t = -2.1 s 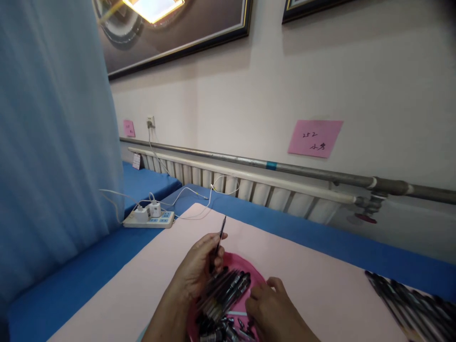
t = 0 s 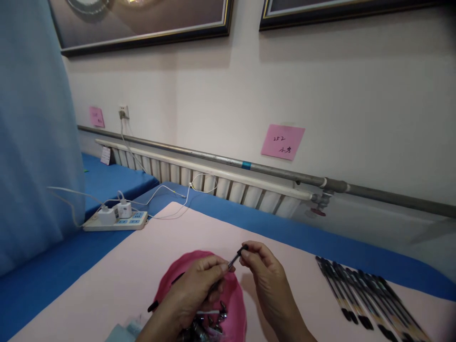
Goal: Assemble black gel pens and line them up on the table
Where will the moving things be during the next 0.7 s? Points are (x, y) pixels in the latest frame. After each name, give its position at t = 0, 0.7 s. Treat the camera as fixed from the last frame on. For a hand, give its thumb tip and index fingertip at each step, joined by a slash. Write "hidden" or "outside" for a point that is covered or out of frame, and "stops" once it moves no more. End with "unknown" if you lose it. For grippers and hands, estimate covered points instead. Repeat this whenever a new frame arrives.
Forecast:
right hand: (243, 249)/(243, 245) (234, 254)/(237, 249)

